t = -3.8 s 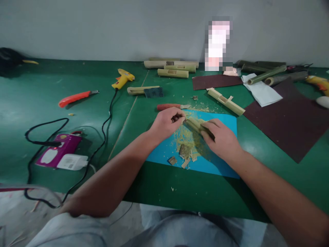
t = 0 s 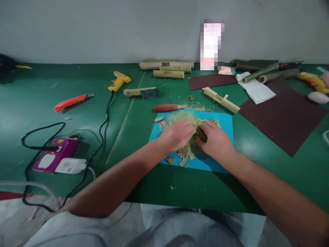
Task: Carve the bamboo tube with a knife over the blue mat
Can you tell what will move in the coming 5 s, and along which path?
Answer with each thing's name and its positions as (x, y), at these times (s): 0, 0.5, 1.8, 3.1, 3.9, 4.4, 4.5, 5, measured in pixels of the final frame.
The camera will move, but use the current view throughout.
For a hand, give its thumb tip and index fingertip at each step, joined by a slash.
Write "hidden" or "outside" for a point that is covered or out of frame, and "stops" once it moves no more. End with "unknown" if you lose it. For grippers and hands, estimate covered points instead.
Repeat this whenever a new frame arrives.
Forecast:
left hand: (194, 126)/(190, 132) (194, 127)/(190, 133) (194, 126)/(191, 130) (195, 128)/(190, 134) (196, 129)/(194, 132) (198, 138)/(194, 142) (196, 132)/(192, 136) (196, 133)/(192, 137)
right hand: (198, 134)/(198, 133) (198, 135)/(199, 133) (199, 137)/(202, 136) (200, 137)/(202, 136) (199, 139)/(202, 137) (202, 141)/(203, 140) stops

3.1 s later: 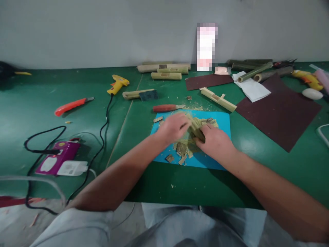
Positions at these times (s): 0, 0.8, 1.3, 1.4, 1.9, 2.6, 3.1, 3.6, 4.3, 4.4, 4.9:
left hand: (193, 128)/(188, 134) (194, 130)/(193, 132) (196, 138)/(192, 142) (194, 132)/(190, 136) (194, 133)/(190, 137) (194, 130)/(190, 135) stops

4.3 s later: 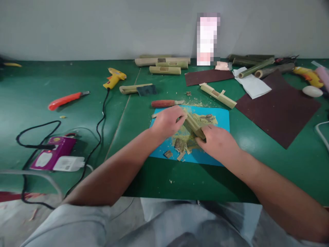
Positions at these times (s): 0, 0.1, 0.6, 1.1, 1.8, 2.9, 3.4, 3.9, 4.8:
small dark sandpaper piece: (179, 119) (179, 119) (178, 118) (177, 117) hidden (185, 128) (177, 119) (175, 116) (180, 122)
left hand: (190, 124)/(187, 129) (192, 128)/(188, 133) (191, 126)/(188, 132) (188, 122)/(185, 128) (191, 127)/(187, 133) (193, 128)/(191, 133) (181, 114)/(180, 118) (186, 119)/(183, 124) (184, 120)/(183, 122)

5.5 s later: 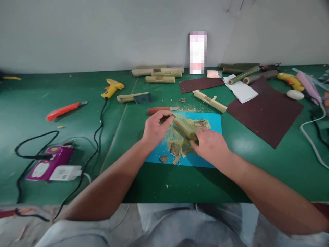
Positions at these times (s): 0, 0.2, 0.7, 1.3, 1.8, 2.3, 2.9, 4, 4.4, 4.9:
small dark sandpaper piece: (166, 119) (163, 117) (168, 119) (167, 120) (170, 123) (173, 128) (179, 134) (174, 126) (184, 141) (172, 125)
left hand: (172, 117)/(174, 116) (170, 115)/(171, 115) (174, 120)/(175, 113) (175, 120)/(175, 116) (176, 123)/(178, 120) (179, 124)/(179, 128) (183, 128)/(183, 133) (181, 125)/(181, 129) (185, 131)/(186, 135) (178, 122)/(179, 124)

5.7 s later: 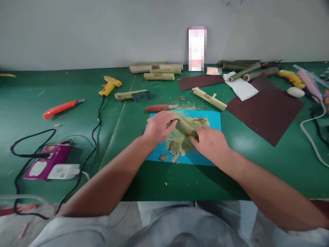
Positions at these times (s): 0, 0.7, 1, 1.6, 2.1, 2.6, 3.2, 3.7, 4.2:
small dark sandpaper piece: (171, 123) (174, 125) (177, 123) (178, 125) (186, 129) (186, 129) (186, 131) (168, 118) hidden
left hand: (175, 120)/(180, 119) (178, 123)/(183, 118) (179, 124)/(184, 117) (182, 127)/(181, 120) (184, 130)/(185, 120) (182, 130)/(184, 127) (186, 134)/(191, 130) (173, 114)/(178, 112) (181, 125)/(183, 123)
right hand: (193, 135)/(197, 137) (193, 136)/(196, 136) (193, 136)/(197, 137) (188, 134)/(193, 126) (190, 133)/(187, 126) (191, 131)/(195, 135) (188, 131)/(194, 140) (193, 131)/(196, 130) (191, 135)/(196, 135)

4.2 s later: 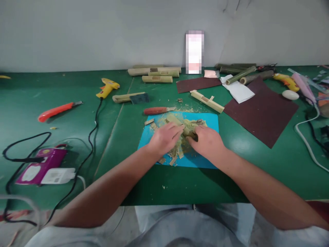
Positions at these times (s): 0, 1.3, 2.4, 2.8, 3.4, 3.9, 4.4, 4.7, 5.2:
left hand: (178, 127)/(181, 125) (180, 128)/(183, 126) (182, 128)/(184, 127) (179, 125)/(181, 125) (185, 129)/(189, 127) (172, 117)/(174, 117) (178, 122)/(179, 123) (180, 124)/(182, 124) (174, 120)/(177, 119)

